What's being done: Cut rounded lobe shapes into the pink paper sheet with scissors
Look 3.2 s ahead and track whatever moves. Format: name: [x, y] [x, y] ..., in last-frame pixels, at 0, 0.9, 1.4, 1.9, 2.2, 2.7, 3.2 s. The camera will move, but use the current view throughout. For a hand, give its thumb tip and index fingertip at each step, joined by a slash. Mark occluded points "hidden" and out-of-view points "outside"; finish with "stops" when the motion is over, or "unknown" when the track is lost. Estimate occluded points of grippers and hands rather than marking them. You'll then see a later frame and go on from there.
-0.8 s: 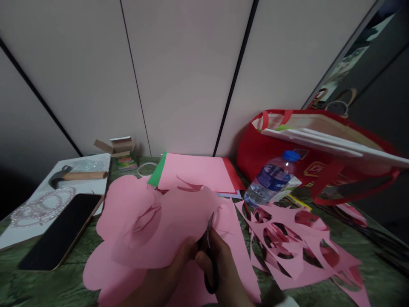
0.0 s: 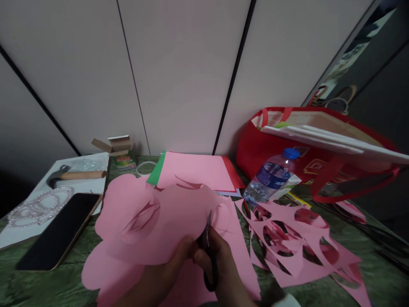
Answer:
left hand: [189, 236]/[193, 254] [188, 236]/[188, 262] [187, 237]/[187, 238] [186, 236]/[185, 235] [187, 236]/[188, 236] [189, 235]/[191, 242] [189, 237]/[189, 262]

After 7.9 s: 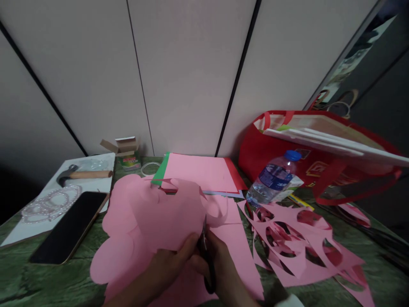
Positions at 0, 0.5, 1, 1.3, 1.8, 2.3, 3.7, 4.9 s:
left hand: [190, 236]/[187, 244] [192, 232]/[195, 257] [192, 230]/[197, 249] [190, 228]/[193, 253] [191, 231]/[191, 246] unknown
right hand: [185, 268]/[194, 244] [186, 261]/[192, 245] [186, 257]/[194, 250] [183, 258]/[194, 252] [187, 265]/[195, 249] [186, 264]/[191, 247] [186, 259]/[196, 246] [185, 255]/[194, 249]

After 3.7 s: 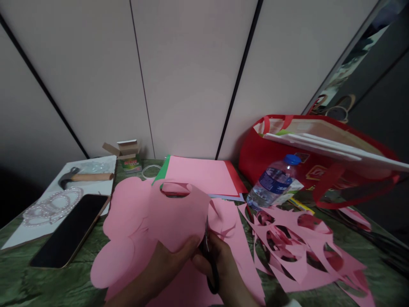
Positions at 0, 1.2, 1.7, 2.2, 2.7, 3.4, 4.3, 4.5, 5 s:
pink paper sheet with curved edges: [179, 217] [180, 214] [182, 215] [183, 213] [182, 212] [185, 214] stops
left hand: [194, 234]/[196, 234] [193, 231]/[192, 245] [194, 233]/[195, 222] [194, 233]/[196, 233] [192, 229]/[188, 246] [195, 233]/[194, 221] [194, 234]/[195, 233] [193, 233]/[194, 229] [192, 228]/[190, 238]
right hand: [188, 263]/[198, 250] [187, 259]/[196, 253] [189, 260]/[198, 250] [190, 257]/[198, 253] [188, 256]/[195, 255] [189, 261]/[199, 252] [193, 257]/[197, 251] [193, 256]/[198, 251] [190, 258]/[196, 255]

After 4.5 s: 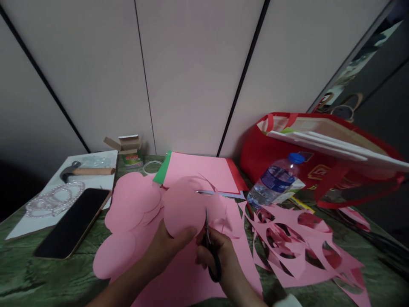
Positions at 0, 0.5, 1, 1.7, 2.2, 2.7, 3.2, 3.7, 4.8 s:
left hand: [194, 228]/[196, 225] [194, 223]/[191, 233] [199, 231]/[200, 226] [198, 230]/[198, 222] [197, 229]/[195, 220] [196, 230]/[198, 227] [198, 233]/[201, 238] [195, 230]/[199, 233] [194, 225]/[196, 231]
right hand: [194, 250]/[198, 246] [191, 253]/[197, 250] [192, 257]/[203, 255] [190, 259]/[202, 255] [191, 257]/[197, 253] [192, 254]/[197, 253] [192, 254]/[199, 256] [194, 253]/[198, 257] [191, 258]/[194, 248]

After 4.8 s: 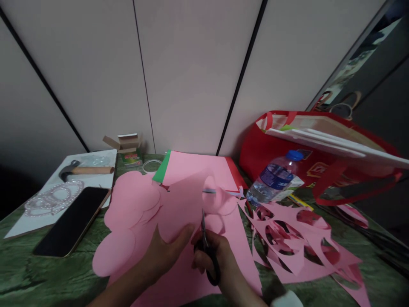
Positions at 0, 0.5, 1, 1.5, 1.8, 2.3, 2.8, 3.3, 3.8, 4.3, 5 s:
left hand: [192, 222]/[194, 228] [196, 227]/[198, 222] [197, 228]/[200, 223] [195, 228]/[196, 223] [193, 229]/[192, 229] [193, 228]/[193, 233] [188, 221]/[187, 229] [197, 227]/[193, 232] [195, 224]/[189, 225] [192, 224]/[186, 223] [192, 224]/[188, 231]

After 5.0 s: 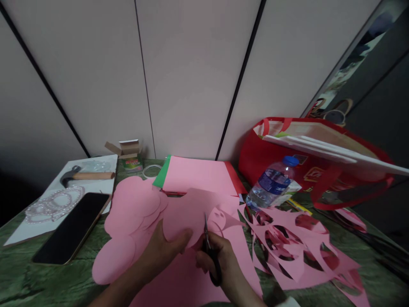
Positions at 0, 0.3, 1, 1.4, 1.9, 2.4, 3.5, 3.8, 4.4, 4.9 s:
pink paper sheet with curved edges: [189, 217] [188, 216] [187, 216] [190, 222] [190, 222] [190, 221] [189, 220] [189, 220] [187, 218] [185, 225]
left hand: [193, 229]/[189, 236] [190, 230]/[187, 238] [195, 226]/[194, 222] [196, 231]/[190, 222] [196, 231]/[194, 222] [194, 232]/[189, 218] [192, 229]/[195, 218] [189, 228]/[190, 219] [187, 224]/[188, 221] [200, 234]/[205, 254]

